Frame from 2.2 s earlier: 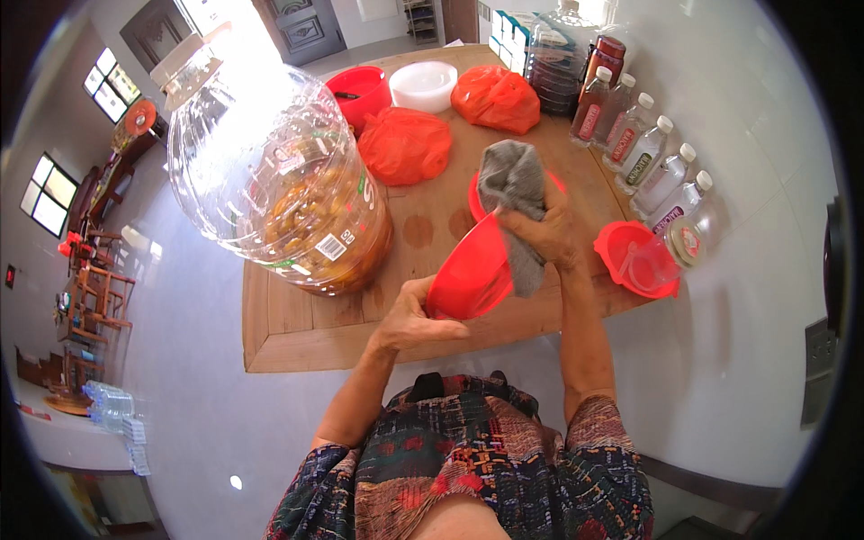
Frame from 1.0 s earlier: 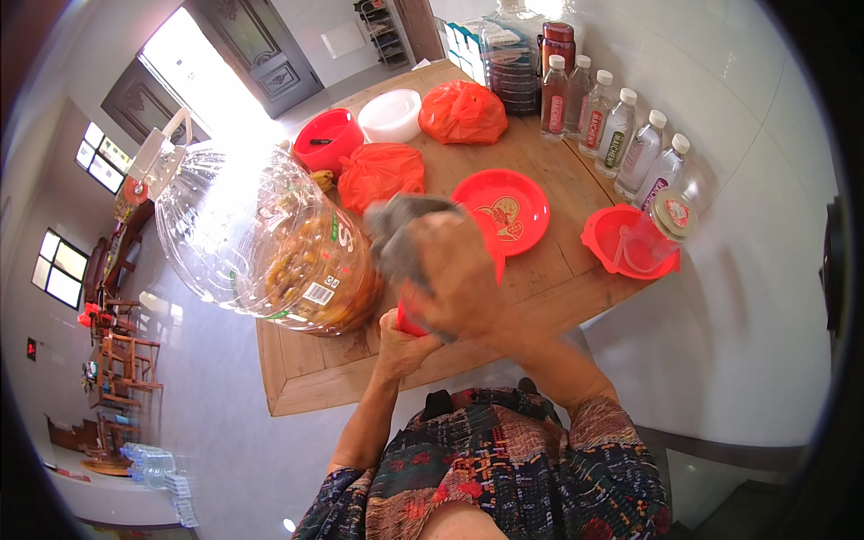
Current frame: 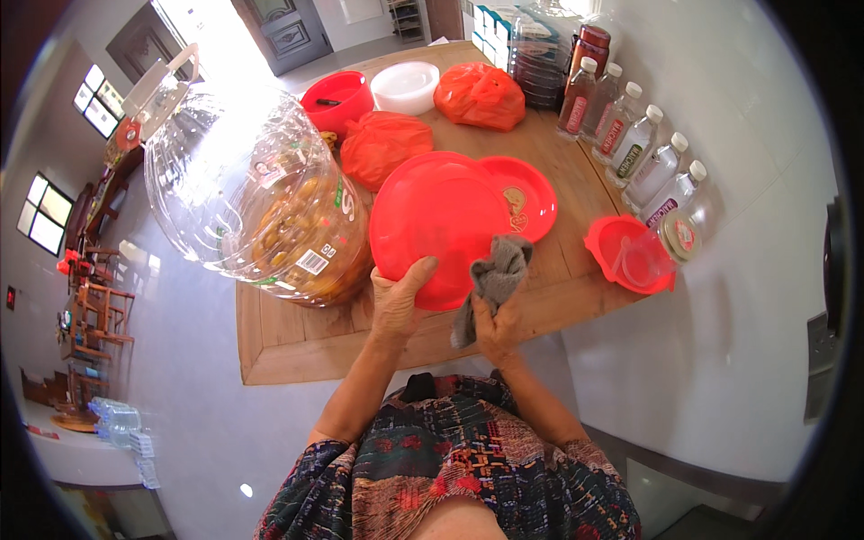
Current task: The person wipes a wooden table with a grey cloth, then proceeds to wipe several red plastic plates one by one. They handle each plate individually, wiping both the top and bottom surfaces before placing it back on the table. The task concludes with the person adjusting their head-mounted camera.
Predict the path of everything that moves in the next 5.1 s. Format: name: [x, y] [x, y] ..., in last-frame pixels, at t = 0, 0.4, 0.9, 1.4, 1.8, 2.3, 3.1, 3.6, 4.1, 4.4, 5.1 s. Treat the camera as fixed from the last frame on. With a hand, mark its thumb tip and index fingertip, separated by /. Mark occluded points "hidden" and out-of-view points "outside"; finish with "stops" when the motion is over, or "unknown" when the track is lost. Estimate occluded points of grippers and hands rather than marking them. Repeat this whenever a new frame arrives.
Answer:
grey cloth: [497, 277] [466, 227] [486, 300] [491, 279] [487, 238] [429, 258] [422, 293] [547, 258] [546, 250] [543, 288] [530, 293]
red plastic plate with gold hearts: [439, 229] [444, 269] [433, 246] [430, 244] [432, 258] [436, 282] [431, 243] [425, 248] [442, 215] [477, 167] [516, 163]
red plastic plate with gold hearts: [520, 198] [520, 198] [520, 198] [520, 198] [520, 198] [520, 198] [520, 198] [520, 198] [515, 215] [486, 276] [468, 301]
left hand: [434, 262]/[424, 234] [429, 273]/[445, 259] [380, 240]/[415, 220] [376, 243]/[408, 219] [388, 248]/[428, 231] [390, 259]/[441, 249] [378, 257]/[427, 250] [432, 287]/[429, 271] [466, 271]/[466, 244] [495, 213]/[494, 194] [525, 216]/[532, 192]
right hand: [479, 288]/[512, 251] [455, 246]/[466, 206] [472, 313]/[478, 288] [479, 293]/[496, 253] [479, 260]/[478, 219] [436, 267]/[425, 232] [432, 322]/[429, 290] [539, 240]/[563, 230] [544, 239]/[568, 215] [533, 284]/[548, 253] [520, 301]/[536, 271]

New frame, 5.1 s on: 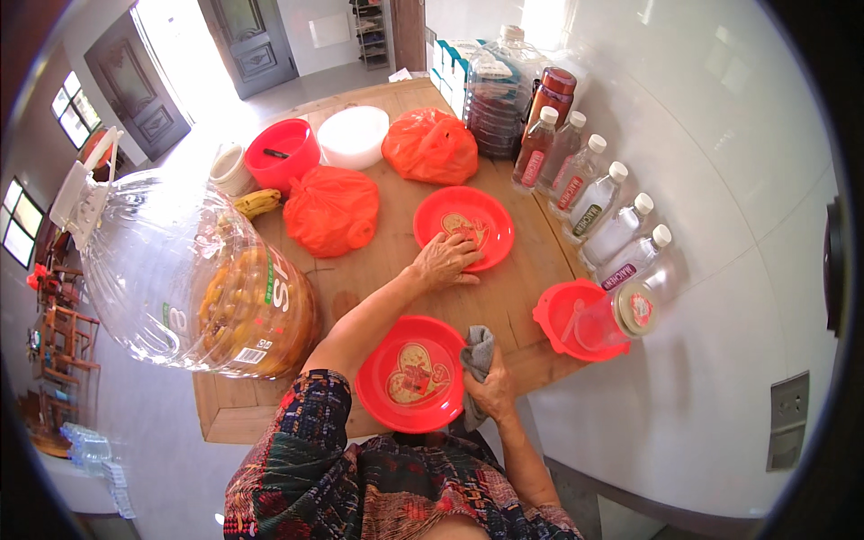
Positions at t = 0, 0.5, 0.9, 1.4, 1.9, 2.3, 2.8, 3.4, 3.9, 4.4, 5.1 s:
grey cloth: [477, 362] [482, 356] [491, 352] [495, 347] [465, 293] [377, 344] [409, 269] [360, 280] [405, 341] [401, 288] [362, 266]
red plastic plate with gold hearts: [412, 374] [407, 378] [402, 377] [388, 389] [398, 359] [393, 360] [383, 369] [379, 347] [372, 349] [369, 351] [385, 359]
left hand: [473, 279]/[481, 253] [404, 328]/[401, 308] [392, 323]/[390, 310] [387, 319]/[371, 313] [361, 305]/[375, 290] [344, 322]/[372, 315] [347, 318]/[363, 294] [324, 322]/[336, 293] [327, 327]/[338, 300] [319, 330]/[332, 299] [332, 323]/[341, 295]
right hand: [465, 370]/[483, 339] [466, 359]/[485, 333] [478, 355]/[491, 332] [481, 352]/[494, 328] [469, 313]/[485, 285] [376, 368]/[366, 338] [408, 284]/[408, 263] [364, 308]/[355, 279] [396, 373]/[398, 340] [395, 317]/[399, 278] [364, 300]/[357, 266]

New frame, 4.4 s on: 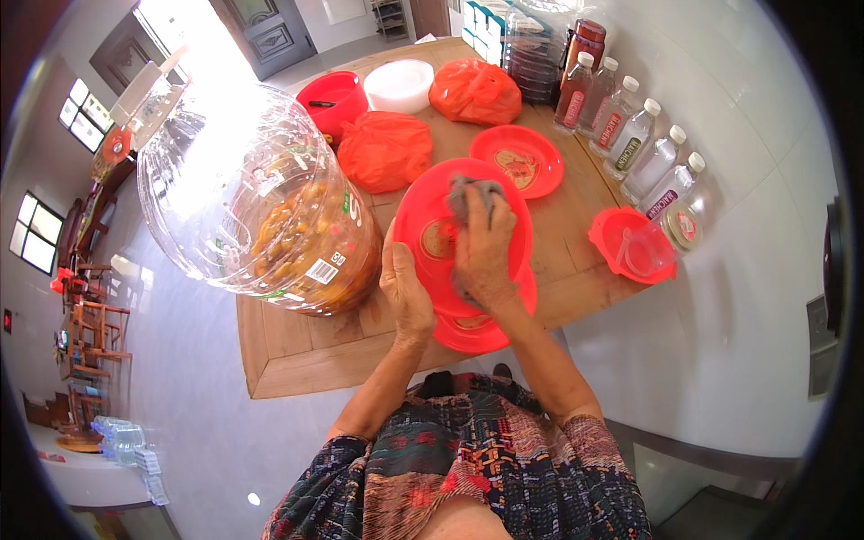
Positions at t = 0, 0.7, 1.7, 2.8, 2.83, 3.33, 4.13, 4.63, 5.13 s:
grey cloth: [470, 202] [434, 178] [433, 205] [447, 230] [444, 227] [475, 188] [477, 252] [454, 209] [586, 210]
red plastic plate with gold hearts: [462, 238] [472, 246] [483, 273] [448, 285] [448, 285] [435, 223] [445, 222] [469, 259] [482, 226]
left hand: [393, 242]/[402, 216] [407, 235]/[411, 211] [416, 248]/[420, 222] [450, 278]/[453, 230] [450, 277]/[450, 227] [411, 230]/[400, 194] [421, 242]/[399, 204] [439, 250]/[430, 211] [421, 238]/[424, 217]
right hand: [464, 233]/[469, 191] [435, 214]/[431, 176] [450, 233]/[428, 213] [470, 232]/[445, 220] [467, 227]/[441, 216] [462, 223]/[460, 182] [483, 265]/[482, 232] [454, 206]/[453, 182] [561, 223]/[574, 201]

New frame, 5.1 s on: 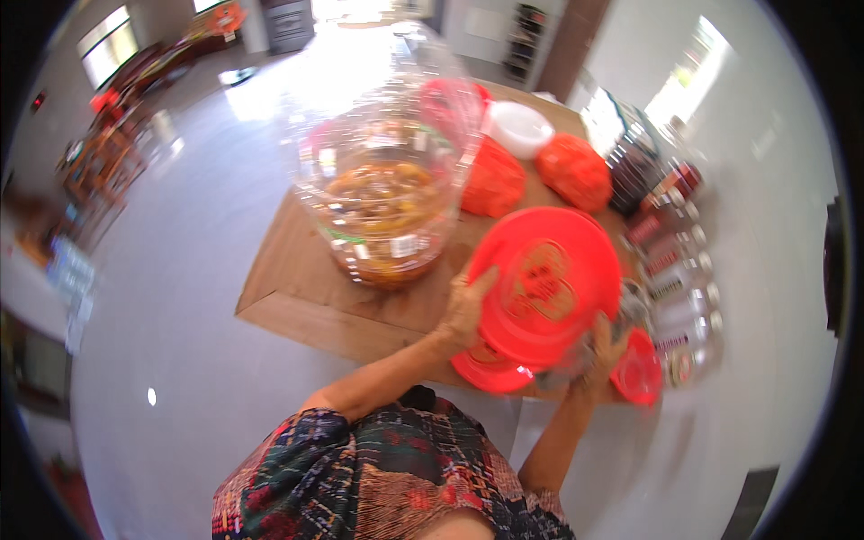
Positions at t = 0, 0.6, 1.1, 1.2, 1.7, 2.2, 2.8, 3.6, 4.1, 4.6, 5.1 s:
grey cloth: [624, 317] [521, 321] [575, 267] [572, 266] [568, 278] [594, 293] [476, 303] [572, 273] [519, 318] [557, 300] [499, 314]
red plastic plate with gold hearts: [544, 285] [530, 274] [536, 294] [535, 293] [516, 297] [526, 288] [523, 276] [521, 288] [502, 257] [510, 253] [519, 269]
left hand: [497, 267]/[505, 251] [526, 275]/[537, 265] [513, 307]/[530, 295] [512, 311]/[527, 299] [474, 295]/[497, 298] [478, 274]/[497, 268] [450, 252]/[488, 257] [484, 278]/[501, 273] [457, 240]/[476, 232] [458, 239]/[482, 229] [469, 252]/[498, 258]
right hand: [601, 317]/[616, 305] [503, 336]/[523, 318] [577, 234]/[588, 230] [575, 236]/[581, 234] [566, 264]/[580, 245] [603, 277]/[608, 263] [468, 327]/[466, 309] [567, 274]/[582, 245] [514, 320]/[540, 301] [568, 295]/[578, 273] [489, 335]/[484, 314]

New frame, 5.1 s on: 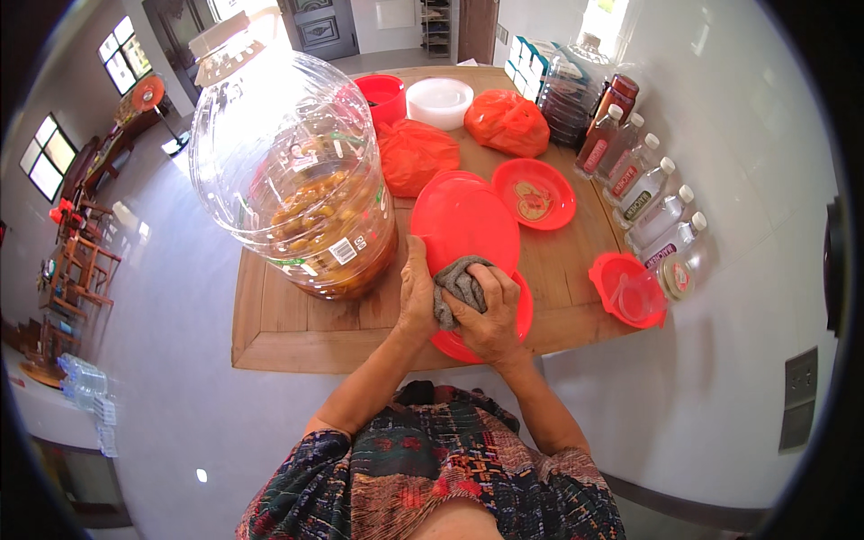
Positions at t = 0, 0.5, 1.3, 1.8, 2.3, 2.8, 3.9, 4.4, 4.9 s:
grey cloth: [459, 286] [513, 229] [471, 274] [516, 270] [559, 309] [550, 314] stops
red plastic plate with gold hearts: [464, 236] [471, 264] [485, 242] [498, 203] [560, 176] [552, 187] [544, 192] stops
red plastic plate with gold hearts: [479, 324] [479, 324] [479, 324] [479, 324] [479, 324] [479, 324] [479, 324] [469, 301] [467, 298]
left hand: [408, 237]/[443, 232] [435, 255]/[436, 289] [420, 230]/[451, 226] [447, 202]/[458, 198] [548, 217]/[548, 203] [539, 238]/[540, 223] [451, 260]/[447, 251] [445, 254]/[439, 241] [442, 251]/[434, 238]
right hand: [457, 309]/[442, 291] [517, 204]/[516, 182] [472, 294]/[474, 256] [523, 263]/[534, 238] [562, 314]/[577, 288] [552, 321]/[564, 295] [558, 311]/[573, 288] stops

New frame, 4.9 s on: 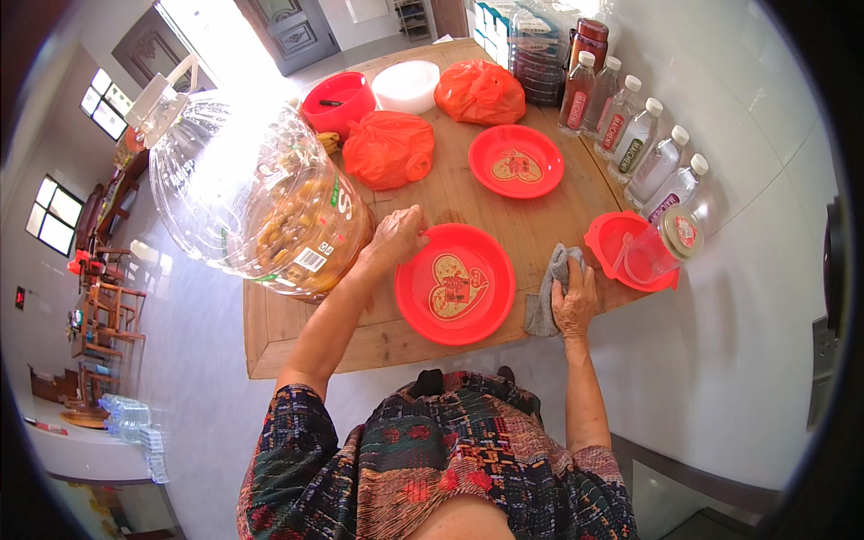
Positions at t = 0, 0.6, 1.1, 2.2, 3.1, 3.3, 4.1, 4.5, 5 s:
grey cloth: [552, 286] [558, 284] [459, 216] [449, 256] [414, 189] [467, 176] [432, 183] [507, 235] [393, 254]
red plastic plate with gold hearts: [454, 283] [466, 261] [479, 251] [468, 235] [470, 249] [458, 252] [456, 261] [443, 247] [426, 295]
left hand: [428, 238]/[418, 226] [428, 230]/[419, 230] [421, 235]/[434, 221] [404, 226]/[418, 210] [395, 232]/[405, 211] [411, 239]/[412, 214] [404, 249]/[414, 209] [406, 252]/[399, 218] [402, 279]/[419, 243]
right hand: [558, 284]/[570, 258] [567, 276]/[584, 254] [457, 252]/[461, 212] [454, 273]/[459, 235] [419, 222]/[410, 183] [458, 201]/[474, 163] [438, 203]/[442, 168] [485, 232]/[513, 217] [419, 248]/[399, 229]

